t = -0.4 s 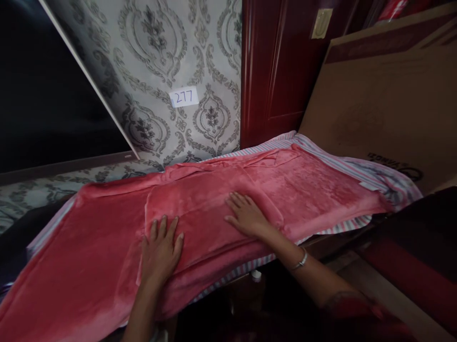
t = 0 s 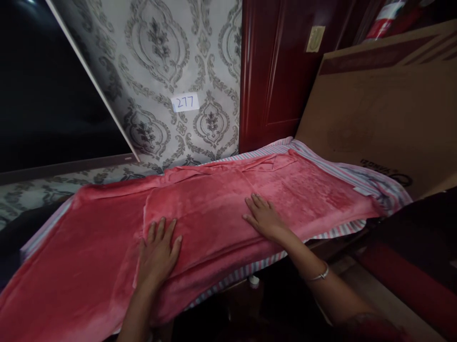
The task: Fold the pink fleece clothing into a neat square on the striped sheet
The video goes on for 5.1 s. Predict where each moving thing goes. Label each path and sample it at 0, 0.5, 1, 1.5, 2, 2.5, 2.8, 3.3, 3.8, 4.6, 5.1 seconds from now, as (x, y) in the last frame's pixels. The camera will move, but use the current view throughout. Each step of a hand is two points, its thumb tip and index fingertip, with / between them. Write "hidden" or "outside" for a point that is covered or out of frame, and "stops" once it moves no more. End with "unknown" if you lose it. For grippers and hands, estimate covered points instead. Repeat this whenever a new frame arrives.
left hand: (175, 237)/(172, 222) (178, 200)/(174, 191) (180, 203)/(174, 194) (182, 204)/(173, 196) (180, 192)/(173, 190) (180, 193)/(174, 189) (179, 193)/(173, 188) (179, 192)/(174, 188) (176, 190)/(173, 187) (180, 269)/(182, 240) (143, 281)/(157, 252)
right hand: (243, 215)/(245, 200) (189, 199)/(186, 188) (231, 178)/(234, 176) (232, 180)/(235, 177) (232, 179)/(235, 176) (189, 188)/(187, 181) (190, 190)/(190, 187) (224, 176)/(226, 176) (232, 182)/(233, 173) (260, 219)/(253, 205) (271, 233)/(261, 212)

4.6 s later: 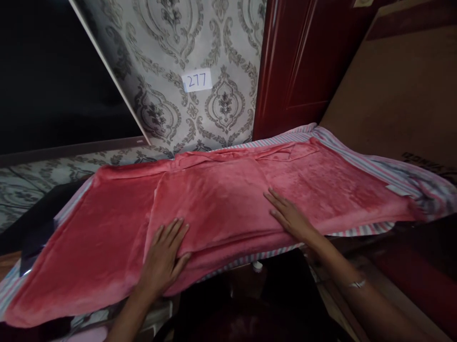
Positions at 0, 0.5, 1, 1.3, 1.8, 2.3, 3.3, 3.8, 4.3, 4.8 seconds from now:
small folded pink fleece garment: (216, 202) (216, 202) (212, 199) (195, 174) (212, 214) (212, 218) stops
left hand: (187, 250)/(189, 224) (154, 257)/(166, 232) (137, 231)/(139, 221) (76, 168)/(48, 148) (154, 169)/(152, 162) (202, 185)/(198, 175) (174, 183)/(168, 179) (227, 182)/(223, 171) (180, 181)/(176, 177) (173, 183)/(167, 178)
right hand: (269, 210)/(263, 195) (281, 225)/(272, 204) (284, 194)/(275, 183) (303, 127)/(309, 114) (250, 154)/(246, 148) (211, 184)/(209, 174) (232, 172)/(234, 165) stops

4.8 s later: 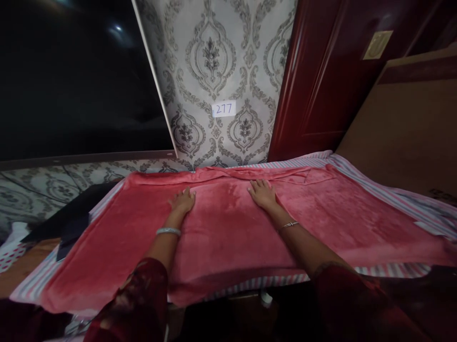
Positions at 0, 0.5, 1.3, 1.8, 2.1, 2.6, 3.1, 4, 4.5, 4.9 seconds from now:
left hand: (194, 192)/(188, 187) (208, 195)/(206, 187) (208, 194)/(203, 184) (208, 221)/(206, 208) (208, 221)/(206, 208) (208, 222)/(205, 210) (220, 248)/(217, 226) (185, 212)/(177, 208) (189, 211)/(186, 205) (190, 212)/(184, 202)
right hand: (249, 188)/(251, 182) (220, 200)/(220, 190) (267, 193)/(269, 184) (222, 237)/(220, 219) (266, 223)/(265, 209) (285, 225)/(282, 211) (268, 249)/(260, 228) (284, 213)/(282, 202) (277, 202)/(276, 195) (277, 203)/(275, 194)

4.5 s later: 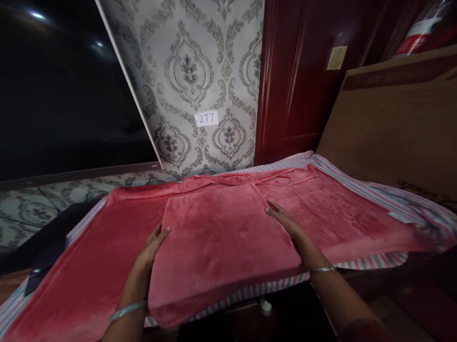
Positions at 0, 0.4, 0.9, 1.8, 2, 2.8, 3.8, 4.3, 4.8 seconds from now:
small folded pink fleece garment: (220, 237) (220, 237) (220, 218) (230, 233) (230, 232) (230, 223) (295, 199) hidden hidden
left hand: (175, 225)/(173, 218) (175, 226)/(170, 215) (173, 215)/(153, 198) (170, 214)/(173, 218) (179, 205)/(178, 205) (213, 192)/(208, 194) unknown
right hand: (264, 206)/(263, 200) (263, 207)/(261, 198) (259, 167)/(253, 155) (279, 230)/(280, 222) (280, 231)/(279, 223) (267, 227)/(265, 223) (384, 194)/(380, 174) unknown

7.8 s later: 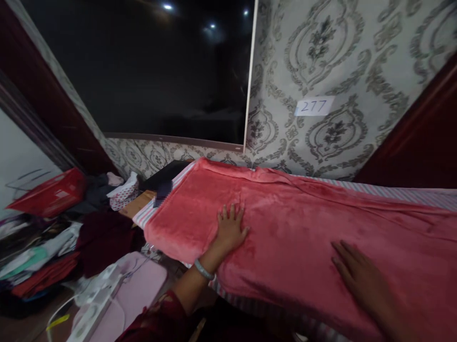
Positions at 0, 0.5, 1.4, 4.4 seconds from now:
large pink fleece garment: (332, 247) (332, 247) (328, 247) (343, 222)
left hand: (249, 228)/(243, 209) (232, 211)/(235, 208) (238, 168)/(241, 166) (286, 170)/(282, 173)
right hand: (336, 259)/(332, 245) (334, 257)/(329, 244) (337, 211)/(337, 197) outside

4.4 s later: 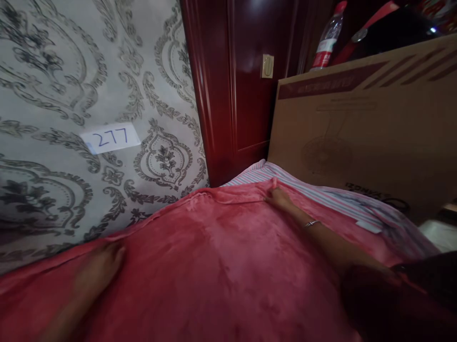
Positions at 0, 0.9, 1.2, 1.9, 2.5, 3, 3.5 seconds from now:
large pink fleece garment: (225, 261) (224, 246) (226, 240) stops
left hand: (139, 243)/(141, 245) (205, 229)/(202, 217) stops
right hand: (266, 196)/(267, 195) (249, 176)/(251, 170) (251, 175)/(250, 169) (251, 179)/(250, 176) (271, 182)/(270, 179) (259, 190)/(257, 182) (272, 183)/(271, 180)

